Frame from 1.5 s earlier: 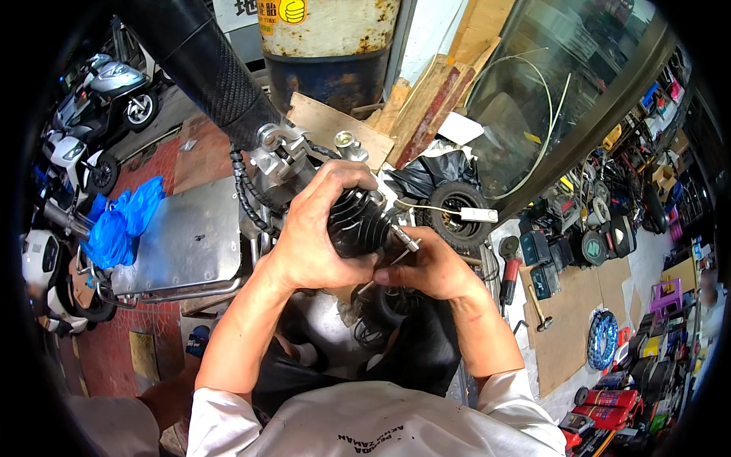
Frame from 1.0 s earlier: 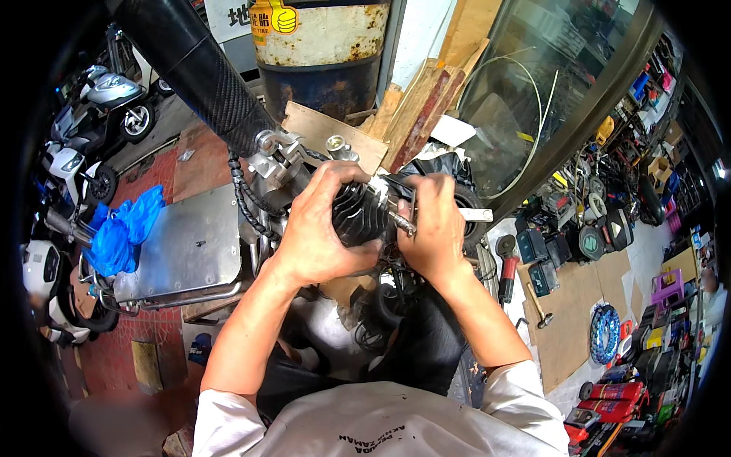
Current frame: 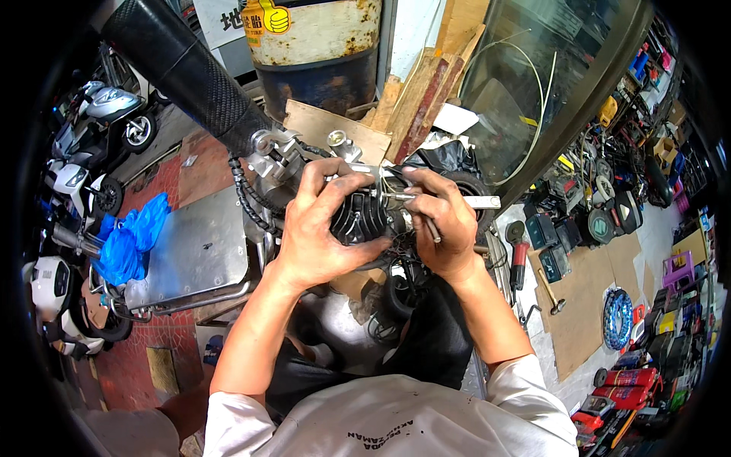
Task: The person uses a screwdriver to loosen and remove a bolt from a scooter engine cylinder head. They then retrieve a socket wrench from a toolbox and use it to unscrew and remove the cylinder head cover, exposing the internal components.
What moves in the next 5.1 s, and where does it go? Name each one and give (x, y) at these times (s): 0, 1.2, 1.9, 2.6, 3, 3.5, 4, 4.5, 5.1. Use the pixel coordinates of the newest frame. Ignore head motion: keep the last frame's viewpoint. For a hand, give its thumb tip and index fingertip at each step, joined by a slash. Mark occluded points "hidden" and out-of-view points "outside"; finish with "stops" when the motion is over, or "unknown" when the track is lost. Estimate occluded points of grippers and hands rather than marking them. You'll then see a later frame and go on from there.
black finned cylinder head: (361, 216) (356, 226) (334, 225) (325, 218) (322, 217) (320, 218) (316, 218) (332, 219) (333, 222)
metal socket wrench with sliding bar: (411, 199) (407, 202) (391, 212) (377, 198) (359, 190) (366, 188) (380, 176) (418, 172) (385, 199)
small silver bolt: hidden hidden (360, 205) (345, 198) (342, 194) (336, 189) (354, 179) (393, 164) (355, 200)
left hand: (375, 244)/(370, 180) (376, 251)/(367, 187) (362, 250)/(342, 184) (336, 249)/(325, 178) (326, 237)/(322, 172) (318, 236)/(321, 172) (310, 237)/(316, 176) (352, 251)/(327, 191) (357, 256)/(334, 195)
right hand: (416, 205)/(412, 195) (416, 212)/(401, 191) (388, 260)/(375, 247) (380, 173)/(382, 160) (366, 188)/(356, 168) (382, 199)/(372, 172) (391, 189)/(386, 167) (428, 181)/(416, 163) (392, 206)/(390, 189)

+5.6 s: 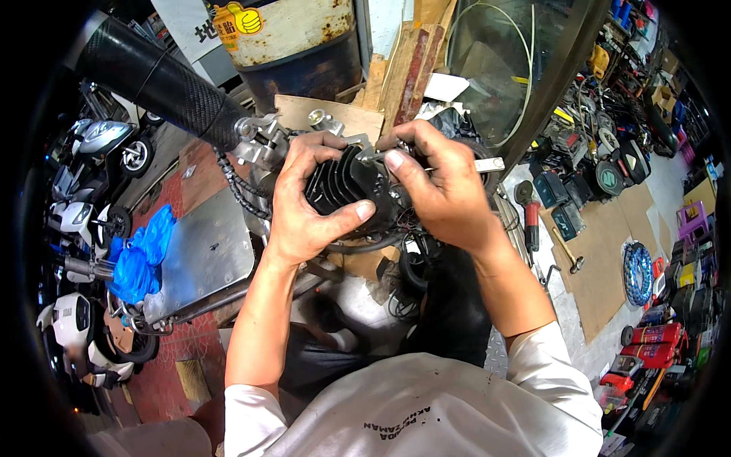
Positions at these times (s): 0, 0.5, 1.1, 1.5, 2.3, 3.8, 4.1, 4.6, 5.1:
black finned cylinder head: (345, 186) (341, 191) (340, 191) (341, 193) (369, 196) (354, 159) (359, 166) (353, 172) (354, 177)
metal socket wrench with sliding bar: (380, 158) (393, 158) (406, 164) (408, 176) (394, 168) hidden hidden hidden hidden
left hand: (370, 213)/(342, 162) (368, 215)/(340, 163) (365, 218)/(337, 166) (366, 219)/(339, 166) (390, 217)/(365, 165) (356, 179)/(361, 116) (362, 187)/(367, 128) (365, 195)/(353, 129) (369, 206)/(352, 141)
right hand: (391, 160)/(392, 148) (379, 164)/(392, 155) (374, 161)/(390, 167) (372, 159)/(378, 158) (402, 162)/(396, 154) (383, 146)/(373, 141) (386, 152)/(371, 149) (380, 160)/(370, 162) (373, 174)/(369, 174)

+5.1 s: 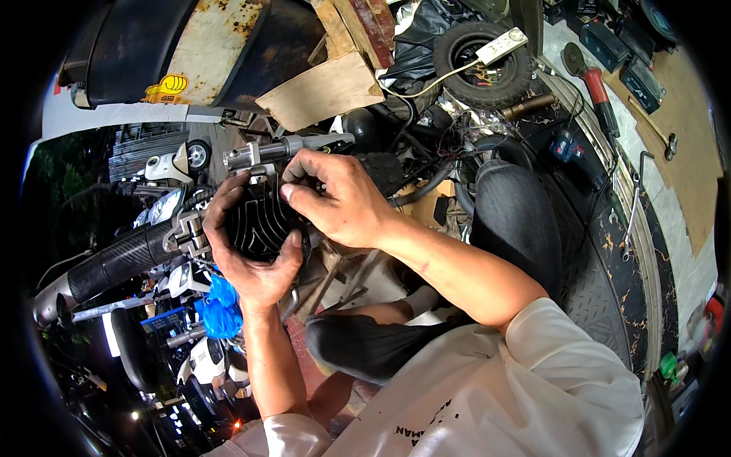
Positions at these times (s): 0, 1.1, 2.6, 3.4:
black finned cylinder head: (259, 222) (244, 235) (225, 231) (263, 178)
small silver bolt: hidden (290, 205) (317, 220) hidden
left hand: (299, 232)/(235, 189) (268, 259)/(215, 198) (213, 247)/(207, 190) (286, 206)/(241, 156)
right hand: (287, 193)/(294, 186) (294, 212)/(296, 202) (326, 221)/(326, 213) (354, 289)/(346, 271)

